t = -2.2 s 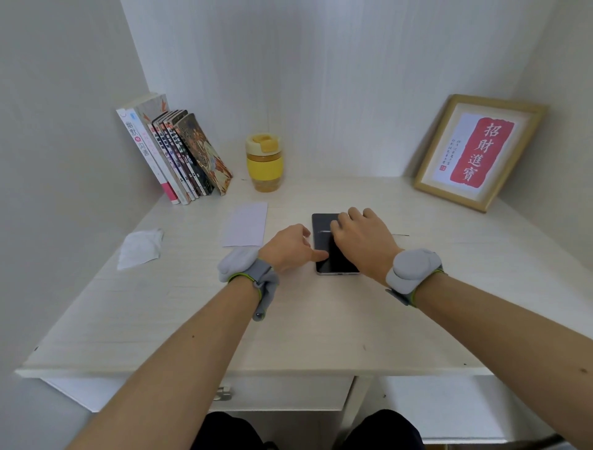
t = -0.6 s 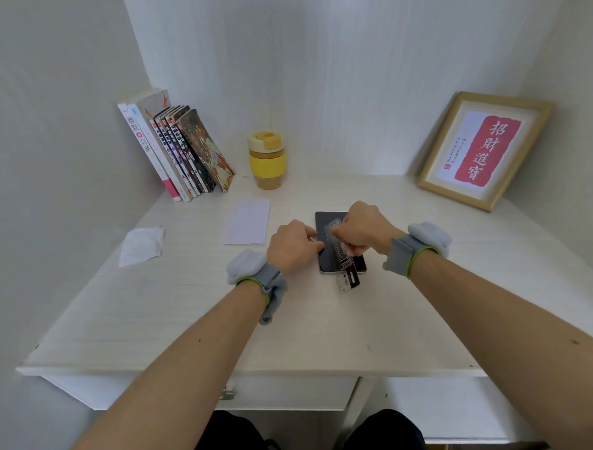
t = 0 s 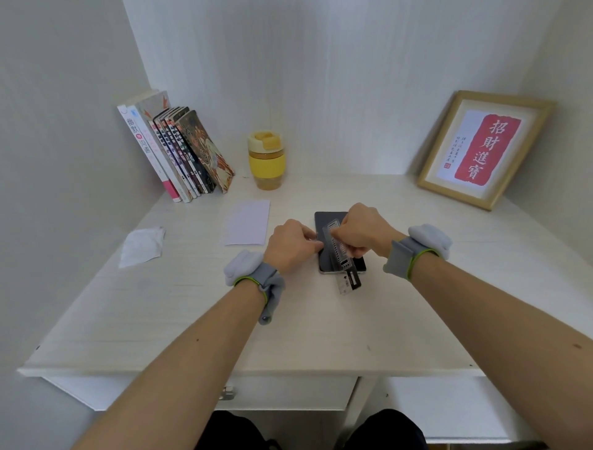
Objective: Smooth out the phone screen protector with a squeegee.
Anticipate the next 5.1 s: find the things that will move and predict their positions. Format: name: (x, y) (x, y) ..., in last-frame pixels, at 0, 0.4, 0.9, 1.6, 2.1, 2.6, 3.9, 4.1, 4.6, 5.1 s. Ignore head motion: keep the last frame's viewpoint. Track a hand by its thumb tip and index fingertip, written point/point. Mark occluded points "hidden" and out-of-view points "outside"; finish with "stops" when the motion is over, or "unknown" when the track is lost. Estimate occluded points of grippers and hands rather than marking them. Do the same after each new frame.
clear plastic ruler with black markings: (342, 255) (342, 257) (337, 259) (328, 264) (323, 266) (336, 256) (336, 244) (339, 239) (360, 233) (362, 242)
left hand: (321, 241)/(315, 234) (308, 236)/(313, 238) (302, 237)/(310, 238) (302, 237)/(308, 231) (301, 237)/(309, 233) (302, 235)/(310, 232) (302, 232)/(306, 230) (314, 228)/(312, 237) (334, 243)/(308, 229) (333, 248)/(306, 229)
right hand: (343, 232)/(343, 244) (343, 233)/(343, 248) (334, 235)/(338, 250) (327, 239)/(330, 252) (328, 237)/(327, 252) (346, 233)/(343, 246) (345, 225)/(344, 237) (350, 219)/(348, 232) (342, 206)/(346, 211) (337, 239)/(330, 238)

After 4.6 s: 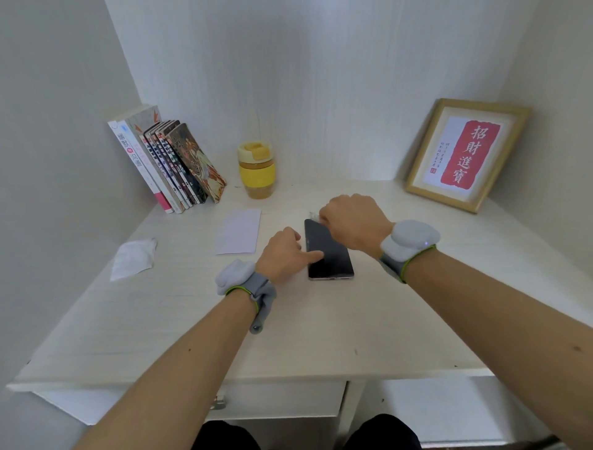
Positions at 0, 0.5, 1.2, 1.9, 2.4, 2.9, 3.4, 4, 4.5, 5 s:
clear plastic ruler with black markings: (347, 239) (350, 247) (348, 243) (349, 241) (347, 225) (361, 240) (356, 221) (364, 244) (370, 275) (368, 245)
left hand: (323, 250)/(298, 237) (322, 254)/(296, 236) (323, 255)/(297, 239) (322, 256)/(296, 239) (323, 256)/(302, 245) (321, 243)/(301, 241) (321, 246)/(306, 238) (313, 248)/(303, 234) (314, 253)/(310, 239) (313, 252)/(309, 236)
right hand: (329, 213)/(334, 218) (326, 246)/(319, 245) (323, 241)/(320, 237) (326, 238)/(322, 234) (330, 221)/(327, 222) (347, 240)/(337, 237) (342, 218)/(336, 217) (351, 242)/(335, 238) (347, 280)/(353, 282) (342, 240)/(338, 241)

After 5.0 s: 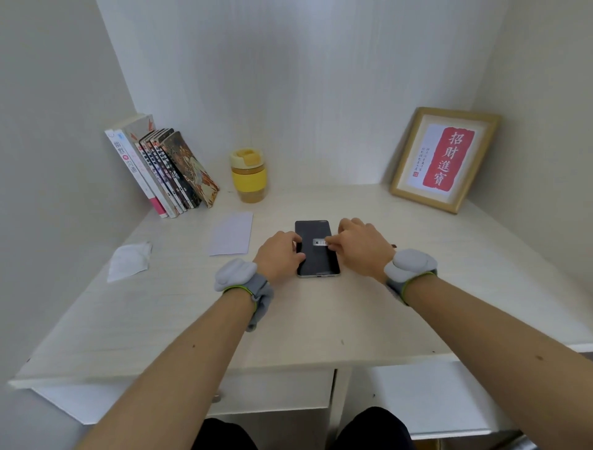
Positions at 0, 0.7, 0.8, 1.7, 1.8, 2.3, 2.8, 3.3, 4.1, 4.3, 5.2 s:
clear plastic ruler with black markings: (355, 244) (346, 225) (346, 225) (365, 226) (367, 225) (344, 230) (342, 223) (344, 222) (344, 222) (343, 220) (343, 247)
left hand: (303, 252)/(299, 237) (305, 250)/(309, 240) (313, 245)/(310, 242) (320, 248)/(308, 238) (319, 247)/(307, 239) (318, 251)/(308, 238) (319, 252)/(309, 238) (319, 251)/(308, 238) (319, 252)/(309, 238) (318, 251)/(308, 238) (311, 247)/(302, 234)
right hand: (330, 240)/(327, 241) (331, 221)/(325, 226) (336, 222)/(326, 225) (352, 225)/(344, 221) (358, 223)/(350, 221) (329, 229)/(323, 228) (333, 224)/(326, 225) (334, 224)/(328, 225) (331, 221)/(326, 222) (330, 219)/(326, 220) (323, 234)/(321, 234)

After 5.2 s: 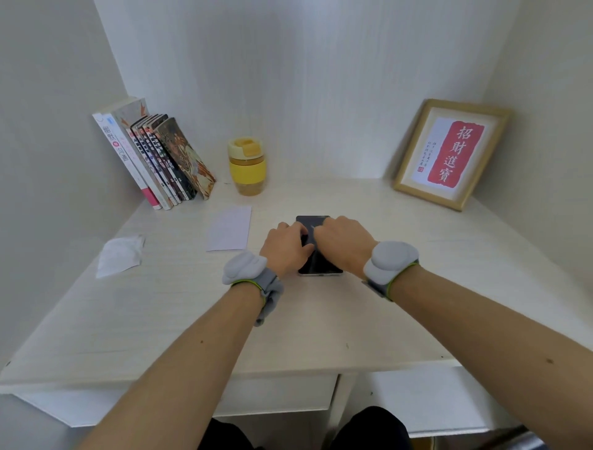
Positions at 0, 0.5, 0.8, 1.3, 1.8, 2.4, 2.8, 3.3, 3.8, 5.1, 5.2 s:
clear plastic ruler with black markings: (347, 244) (336, 254) (355, 242) (326, 250) (337, 242) (338, 245) (340, 244) (342, 242) (349, 239) (345, 223) (345, 223)
right hand: (326, 231)/(323, 230) (326, 234)/(325, 235) (351, 218)/(355, 223) (319, 225)/(329, 230) (338, 222)/(342, 231) (338, 228)/(339, 236) (336, 222)/(339, 233) (335, 217)/(338, 222) (339, 215)/(342, 218) (329, 221)/(325, 221) (329, 220)/(326, 220)

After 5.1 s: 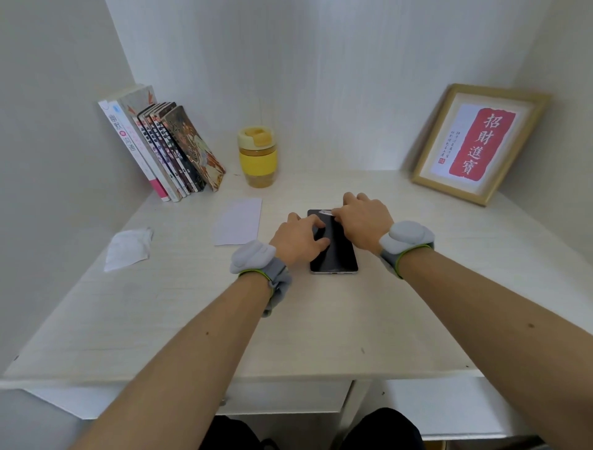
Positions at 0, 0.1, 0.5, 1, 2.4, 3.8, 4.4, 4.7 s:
clear plastic ruler with black markings: (359, 218) (359, 217) (367, 222) (381, 219) (371, 247) (359, 257) (356, 260) (357, 255)
left hand: (328, 238)/(320, 222) (328, 238)/(320, 222) (328, 238)/(321, 223) (327, 237)/(321, 222) (311, 237)/(320, 231) (307, 244)/(323, 242) (294, 244)/(320, 239) (296, 241)/(320, 236)
right hand: (342, 216)/(339, 215) (343, 215)/(339, 215) (353, 219)/(345, 217) (363, 211)/(354, 209) (350, 237)/(348, 242) (339, 250)/(334, 259) (329, 251)/(326, 260) (335, 246)/(328, 254)

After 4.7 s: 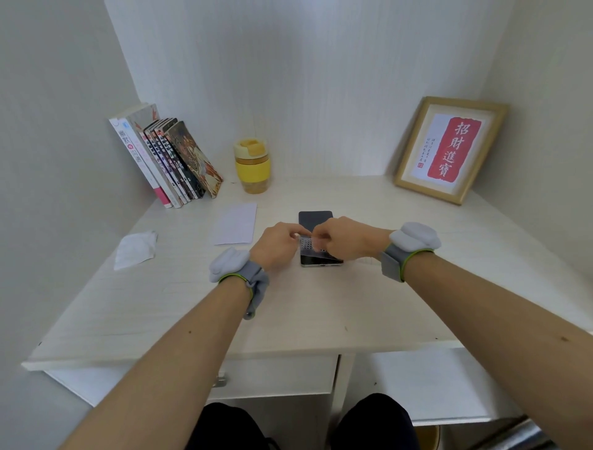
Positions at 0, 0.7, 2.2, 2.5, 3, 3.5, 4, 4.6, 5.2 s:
clear plastic ruler with black markings: (343, 249) (342, 251) (341, 246) (340, 248) (351, 239) (346, 252) (340, 253) (344, 243) (343, 241)
left hand: (288, 238)/(309, 233) (287, 238)/(310, 236) (283, 237)/(296, 229) (280, 236)/(292, 229) (294, 228)/(291, 229) (308, 235)/(296, 229) (308, 236)/(297, 229) (311, 235)/(312, 216) (316, 234)/(313, 225)
right hand: (322, 241)/(317, 249) (316, 243)/(314, 251) (310, 236)/(314, 246) (311, 237)/(314, 248) (345, 216)/(346, 229) (348, 232)/(349, 240) (346, 233)/(341, 238) (341, 221)/(342, 230) (346, 221)/(344, 231)

